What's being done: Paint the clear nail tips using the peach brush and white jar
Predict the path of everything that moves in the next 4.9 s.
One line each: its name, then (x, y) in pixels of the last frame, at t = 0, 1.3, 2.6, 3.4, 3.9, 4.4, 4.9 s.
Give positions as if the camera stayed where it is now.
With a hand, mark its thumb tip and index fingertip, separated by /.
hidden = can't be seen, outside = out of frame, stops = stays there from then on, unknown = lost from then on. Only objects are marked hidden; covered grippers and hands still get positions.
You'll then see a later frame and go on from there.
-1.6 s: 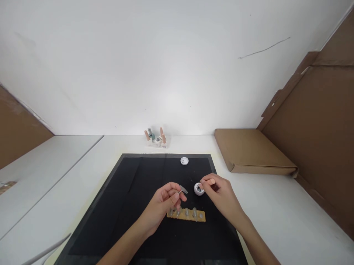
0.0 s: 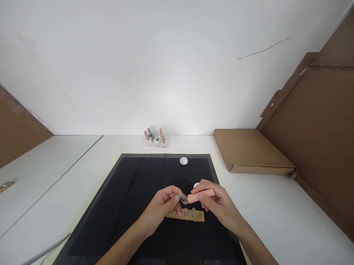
peach-handled polish brush: (200, 196) (199, 200) (201, 201) (201, 202) (202, 203) (205, 197) (201, 202)
gray-tinted nail tip on metal stand: (183, 199) (188, 211) (181, 204) (182, 205) (182, 206) (183, 207) (184, 209)
left hand: (182, 194)/(183, 200) (189, 204)/(189, 210) (182, 192)/(180, 207) (183, 193)/(181, 208) (183, 193)/(182, 208) (183, 195)/(182, 209) (184, 195)/(183, 209)
right hand: (197, 192)/(191, 197) (198, 181)/(196, 200) (194, 202)/(189, 212) (193, 203)/(190, 215) (194, 204)/(190, 208) (199, 196)/(200, 210) (194, 202)/(192, 214)

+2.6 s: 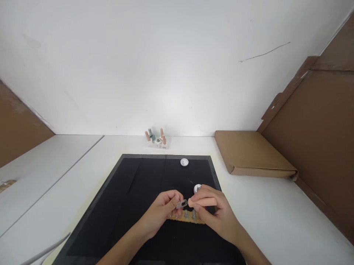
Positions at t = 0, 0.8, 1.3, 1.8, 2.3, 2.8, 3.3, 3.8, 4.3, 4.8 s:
peach-handled polish brush: (201, 202) (201, 203) (203, 203) (205, 197) (202, 202) (207, 197) (205, 196) (201, 206) (200, 215) (202, 213)
right hand: (194, 202)/(190, 212) (194, 203)/(191, 215) (195, 204)/(191, 208) (199, 197)/(200, 210) (195, 203)/(193, 214) (200, 197)/(198, 207) (197, 195)/(199, 209) (194, 205)/(189, 209) (195, 212)/(187, 213) (198, 209)/(190, 212)

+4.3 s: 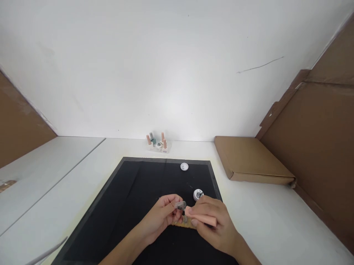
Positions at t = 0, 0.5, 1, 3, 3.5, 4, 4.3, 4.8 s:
peach-handled polish brush: (200, 216) (201, 215) (203, 213) hidden hidden outside (232, 234) (215, 222)
gray-tinted nail tip on metal stand: (180, 205) (180, 202) (178, 203) outside outside outside (214, 229) (203, 219)
left hand: (184, 199)/(179, 210) (185, 198)/(180, 210) (183, 197)/(180, 207) outside outside outside (195, 258)/(192, 259) (160, 228)/(156, 229)

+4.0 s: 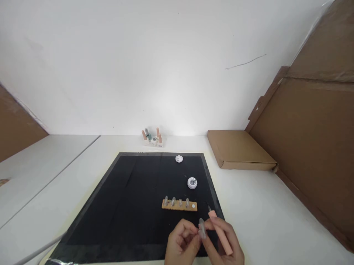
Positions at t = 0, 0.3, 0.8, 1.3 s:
peach-handled polish brush: (220, 232) (217, 205) (204, 198) (203, 203)
gray-tinted nail tip on metal stand: (202, 229) (202, 202) (194, 197) (191, 201)
left hand: (202, 233)/(197, 236) (184, 219)/(183, 224) (155, 203)/(153, 207) (158, 209)/(157, 210)
right hand: (203, 227)/(208, 222) (203, 203)/(207, 197) (194, 198)/(197, 192) (195, 204)/(196, 196)

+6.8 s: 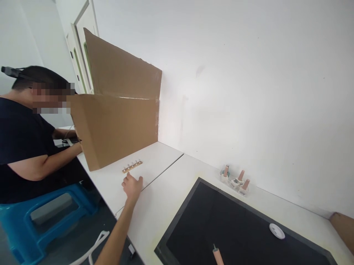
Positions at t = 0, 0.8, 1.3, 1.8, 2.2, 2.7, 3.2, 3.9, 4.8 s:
wooden holder with clear nail tips: (132, 166) (185, 168) outside outside outside outside outside outside outside

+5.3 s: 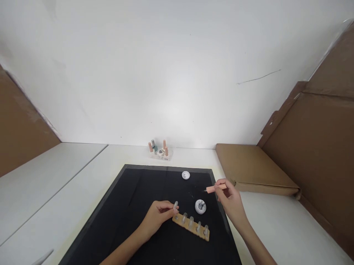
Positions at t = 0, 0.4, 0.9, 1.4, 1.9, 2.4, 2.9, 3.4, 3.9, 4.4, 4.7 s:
peach-handled polish brush: (215, 188) (208, 200) (207, 205) (207, 207) (210, 205) (211, 204) (207, 202) (212, 199) (208, 203) (211, 199) (209, 200)
clear nail tip on metal stand: (176, 206) (175, 203) (174, 202) (175, 202) (178, 205) (204, 213) (189, 205) (190, 207) (192, 208) (193, 209) (191, 206)
left hand: (180, 209)/(180, 213) (178, 206)/(178, 211) (178, 205)/(177, 210) (179, 205)/(179, 209) (180, 208)/(180, 212) (203, 214)/(207, 221) (187, 206)/(191, 209) (187, 208)/(191, 212) (188, 209)/(193, 213) (190, 210)/(194, 214) (190, 208)/(193, 213)
right hand: (213, 183)/(215, 188) (204, 200)/(208, 206) (205, 202)/(216, 207) (205, 205)/(216, 207) (207, 201)/(215, 206) (202, 202)/(207, 206) (203, 198)/(209, 203) (210, 194)/(212, 199) (205, 199)/(208, 204) (210, 198)/(207, 195) (207, 201)/(205, 200)

